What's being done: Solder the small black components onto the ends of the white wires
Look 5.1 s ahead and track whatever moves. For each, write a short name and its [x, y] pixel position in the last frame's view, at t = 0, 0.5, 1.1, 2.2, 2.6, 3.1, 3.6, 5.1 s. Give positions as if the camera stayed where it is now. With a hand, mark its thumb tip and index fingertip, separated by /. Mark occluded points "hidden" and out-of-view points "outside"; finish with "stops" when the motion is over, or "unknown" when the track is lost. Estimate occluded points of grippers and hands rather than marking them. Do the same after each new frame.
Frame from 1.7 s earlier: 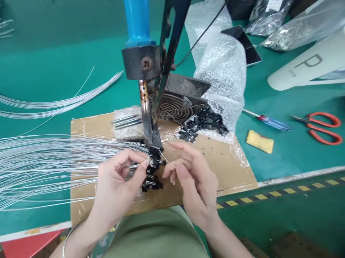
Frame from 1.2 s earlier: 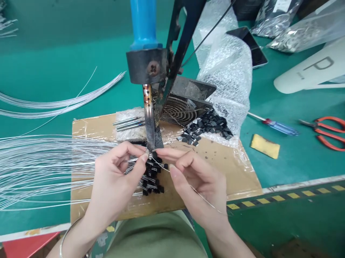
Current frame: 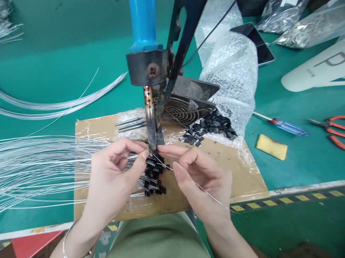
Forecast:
thin solder wire: [196, 184] [196, 183] [195, 185] [192, 187] [192, 187] [192, 187] [191, 189] [190, 191]
right hand: [171, 162]/[178, 178] [170, 162]/[178, 179] [168, 164]/[176, 179] [166, 165]/[173, 179] [167, 164]/[173, 178] [167, 164]/[172, 177] [165, 166]/[171, 179] [164, 165]/[167, 176]

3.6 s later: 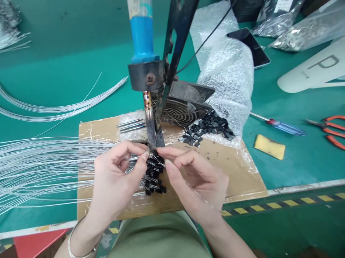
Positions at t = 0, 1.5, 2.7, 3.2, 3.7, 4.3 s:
thin solder wire: [190, 186] [188, 188] [205, 180] [230, 170] stops
single white wire: [73, 113] [73, 113] [73, 113] [83, 100] hidden hidden
left hand: [148, 156]/[148, 158] [148, 156]/[148, 160] [140, 159]/[144, 159] [88, 99]/[83, 101] [94, 99]/[95, 101] [98, 100]/[100, 102]
right hand: [165, 165]/[170, 176] [164, 164]/[167, 173] [183, 157]/[185, 167] [211, 147]/[215, 155] [209, 146]/[212, 154] [208, 147]/[211, 154]

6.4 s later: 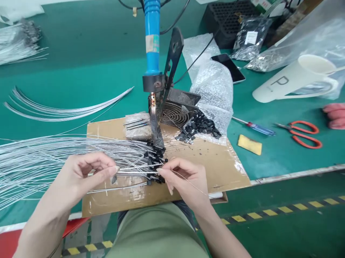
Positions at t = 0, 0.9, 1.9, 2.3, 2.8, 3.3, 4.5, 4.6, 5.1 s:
thin solder wire: [189, 182] [184, 188] [184, 174] [183, 173] [184, 169] [183, 170] [185, 169] stops
small bunch of white wires: [120, 172] [109, 170] [109, 164] stops
left hand: [117, 169]/[116, 176] [154, 172]/[156, 179] [153, 165]/[152, 174] [153, 166]/[153, 173] [153, 167]/[153, 175] [150, 165]/[152, 171] [150, 165]/[152, 169] stops
right hand: [156, 169]/[162, 177] [160, 171]/[162, 180] [161, 164]/[156, 165] [159, 164]/[156, 167] [160, 165]/[159, 169] [161, 161]/[158, 166] [161, 162]/[159, 165] stops

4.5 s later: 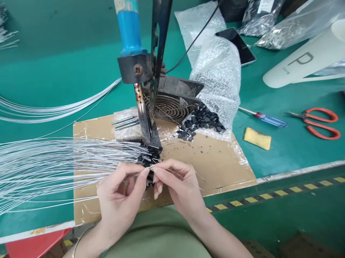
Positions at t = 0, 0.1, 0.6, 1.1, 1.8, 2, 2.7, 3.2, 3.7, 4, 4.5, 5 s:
thin solder wire: [183, 178] [183, 178] [184, 176] [184, 178] [181, 179] [212, 168] [226, 167] [196, 168] [186, 173] [184, 175] [183, 179] [183, 178]
small black component: hidden hidden hidden hidden hidden hidden [190, 141] [163, 154] [151, 162] stops
left hand: [144, 172]/[146, 177] [144, 173]/[147, 177] [145, 172]/[147, 175] [144, 171]/[147, 175] [147, 168]/[148, 173] [146, 166]/[146, 166] [146, 166]/[144, 168] [143, 166]/[145, 168] [146, 168]/[146, 171] [147, 168]/[148, 171] [147, 168]/[147, 172] [150, 165]/[150, 170]
right hand: [155, 170]/[153, 173] [156, 170]/[154, 174] [157, 169]/[154, 171] [157, 167]/[154, 170] [160, 167]/[155, 168] [186, 147]/[182, 146] [194, 145]/[193, 143] [165, 153]/[165, 154] [154, 158]/[154, 159] [154, 161]/[153, 164] [152, 162]/[153, 166] [156, 160]/[154, 162]

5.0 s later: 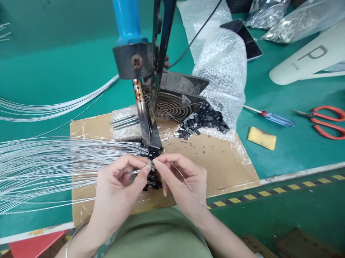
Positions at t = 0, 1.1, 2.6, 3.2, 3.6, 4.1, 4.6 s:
small bunch of white wires: [92, 178] [129, 157] [127, 153] stops
small black component: [151, 165] [148, 152] [146, 149] stops
left hand: [150, 167]/[150, 172] [145, 153]/[145, 156] [142, 150]/[143, 153] stops
right hand: [156, 162]/[154, 164] [163, 161]/[172, 172] [164, 156]/[173, 168] [162, 160]/[171, 170] stops

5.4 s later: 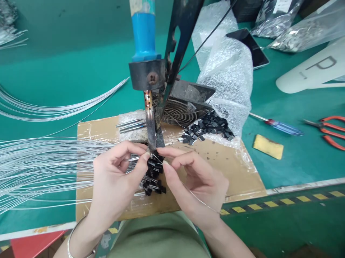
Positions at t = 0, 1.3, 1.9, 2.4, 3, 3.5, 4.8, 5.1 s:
thin solder wire: [190, 191] [187, 193] [187, 191] [187, 192] [224, 174] [230, 168] [230, 189] [190, 202]
small bunch of white wires: [134, 158] [134, 159] [134, 159] [133, 160] [127, 162] hidden hidden hidden
small bunch of white wires: hidden hidden hidden hidden hidden [86, 105] [67, 169] [104, 187]
left hand: [147, 156]/[149, 158] [148, 157]/[148, 160] [149, 156]/[149, 159] [147, 157]/[148, 160] [137, 161]/[140, 155] [100, 104]/[95, 100] [59, 169]/[48, 171] [103, 180]/[98, 193]
right hand: [164, 166]/[170, 175] [162, 168]/[166, 174] [161, 167]/[165, 172] [161, 168]/[165, 174] [202, 146]/[206, 156] [210, 142]/[214, 151] [221, 153]/[201, 163] [152, 192]/[159, 199]

